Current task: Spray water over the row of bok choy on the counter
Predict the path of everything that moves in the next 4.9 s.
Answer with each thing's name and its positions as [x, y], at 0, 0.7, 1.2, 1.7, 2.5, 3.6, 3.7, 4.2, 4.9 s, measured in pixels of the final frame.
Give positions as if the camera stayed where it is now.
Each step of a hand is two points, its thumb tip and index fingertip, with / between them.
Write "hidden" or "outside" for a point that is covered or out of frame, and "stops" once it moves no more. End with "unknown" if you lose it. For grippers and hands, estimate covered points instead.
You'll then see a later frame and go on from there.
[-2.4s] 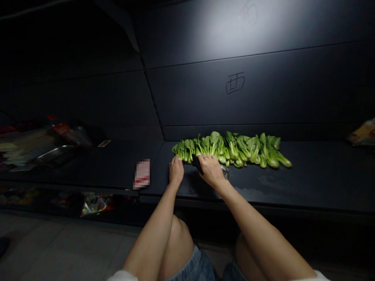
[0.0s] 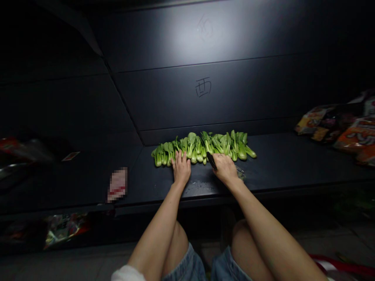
clear spray bottle with black trigger head: [225, 167] [235, 167] [241, 167] [246, 167] [253, 168] [239, 168] [238, 168] [228, 169] [222, 168]
left hand: [188, 160]/[186, 152] [191, 160]/[189, 152] [192, 160]/[191, 152] [196, 160]/[195, 152] [198, 161]/[197, 152] [193, 160]/[191, 152] [193, 160]/[191, 152] [189, 160]/[187, 153] [186, 160]/[184, 153]
right hand: [216, 165]/[214, 160] [223, 163]/[221, 157] [230, 162]/[229, 157] [233, 162]/[233, 156] [240, 159]/[241, 155] [227, 162]/[227, 158] [226, 162]/[226, 158] [218, 164]/[216, 159] [210, 163]/[210, 159]

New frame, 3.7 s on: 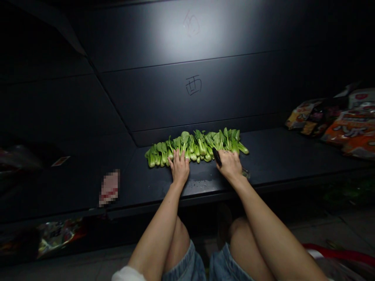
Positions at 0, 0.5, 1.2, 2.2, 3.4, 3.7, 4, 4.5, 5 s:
clear spray bottle with black trigger head: [230, 165] [221, 166] [215, 166] [204, 167] [193, 168] [190, 168] [186, 169] [182, 170] [179, 171]
left hand: [186, 159]/[185, 151] [183, 159]/[181, 152] [180, 160]/[178, 152] [172, 161]/[170, 154] [164, 163]/[162, 157] [161, 164]/[159, 158] [159, 165]/[157, 158] [158, 165]/[156, 159] [156, 167]/[156, 160]
right hand: [219, 160]/[218, 156] [211, 162]/[210, 158] [203, 162]/[203, 157] [192, 163]/[193, 160] [181, 164]/[182, 162] [179, 166]/[178, 162] [175, 168]/[174, 164] [171, 168]/[170, 164] [168, 171]/[166, 166]

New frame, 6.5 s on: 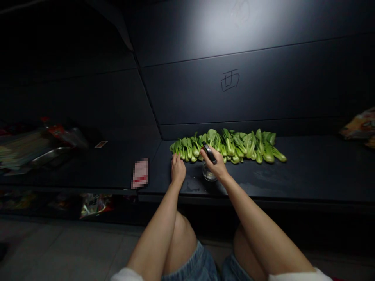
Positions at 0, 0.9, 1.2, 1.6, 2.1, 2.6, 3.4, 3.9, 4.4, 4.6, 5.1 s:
clear spray bottle with black trigger head: [210, 165] [230, 164] [235, 164] [235, 165] [238, 165] [237, 166] [235, 167] [237, 167] [241, 166] stops
left hand: [180, 160]/[181, 153] [190, 158]/[190, 151] [192, 157]/[193, 150] [193, 157]/[193, 150] [197, 157]/[196, 150] [203, 157]/[202, 149] stops
right hand: [202, 151]/[201, 153] [227, 148]/[222, 148] [229, 149]/[225, 149] [230, 149]/[226, 150] [232, 149]/[229, 152] [230, 151]/[227, 154] [224, 153]/[225, 159] [227, 152]/[227, 157] [233, 151]/[231, 154] [236, 149]/[235, 152] [237, 152]/[238, 149]

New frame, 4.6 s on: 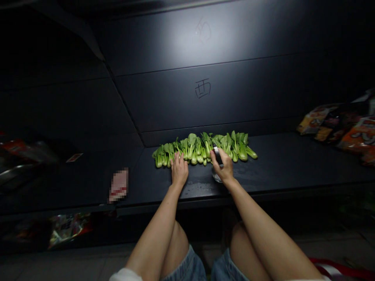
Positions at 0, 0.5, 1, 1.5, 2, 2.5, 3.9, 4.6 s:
clear spray bottle with black trigger head: [218, 165] [220, 166] [220, 165] [220, 166] [224, 166] [229, 167] [210, 172] [196, 173]
right hand: [211, 152]/[211, 154] [213, 154]/[215, 151] [216, 153]/[216, 152] [217, 151]/[216, 154] [221, 150]/[219, 155] [224, 151]/[222, 157] [201, 158]/[202, 163] [185, 161]/[187, 165]

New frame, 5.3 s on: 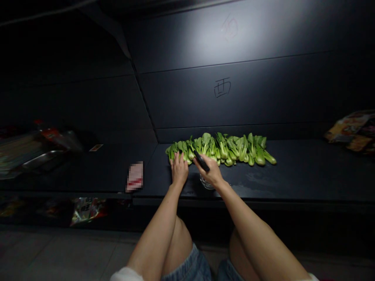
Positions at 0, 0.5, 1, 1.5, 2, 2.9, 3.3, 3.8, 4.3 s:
clear spray bottle with black trigger head: [206, 173] [204, 173] [206, 173] [208, 173] [216, 172] [219, 173] [221, 174] [226, 174] [231, 174]
left hand: [185, 161]/[184, 154] [182, 162]/[180, 154] [187, 164]/[185, 155] [187, 162]/[187, 153] [195, 163]/[194, 149] [197, 163]/[194, 151] [197, 164]/[194, 152] [200, 164]/[197, 152] [202, 164]/[200, 152]
right hand: [194, 161]/[195, 163] [192, 164]/[190, 161] [194, 161]/[196, 165] [198, 160]/[199, 164] [206, 158]/[207, 161] [207, 161]/[207, 163] [209, 162]/[208, 163] [213, 161]/[213, 163] [219, 160]/[221, 165]

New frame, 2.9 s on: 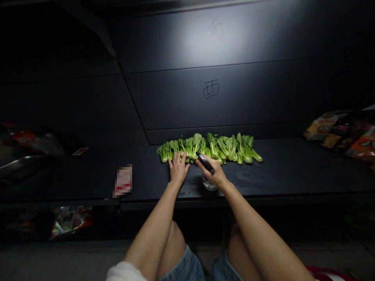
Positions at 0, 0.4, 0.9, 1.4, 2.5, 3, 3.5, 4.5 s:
clear spray bottle with black trigger head: [209, 173] [211, 174] [215, 173] [220, 174] [225, 172] [228, 173] [236, 172] [242, 171]
right hand: [197, 162]/[197, 163] [199, 163]/[198, 164] [203, 162]/[203, 164] [209, 160]/[211, 165] [214, 159]/[216, 164] [216, 158]/[218, 164] [226, 156]/[228, 162] [238, 153]/[237, 159]

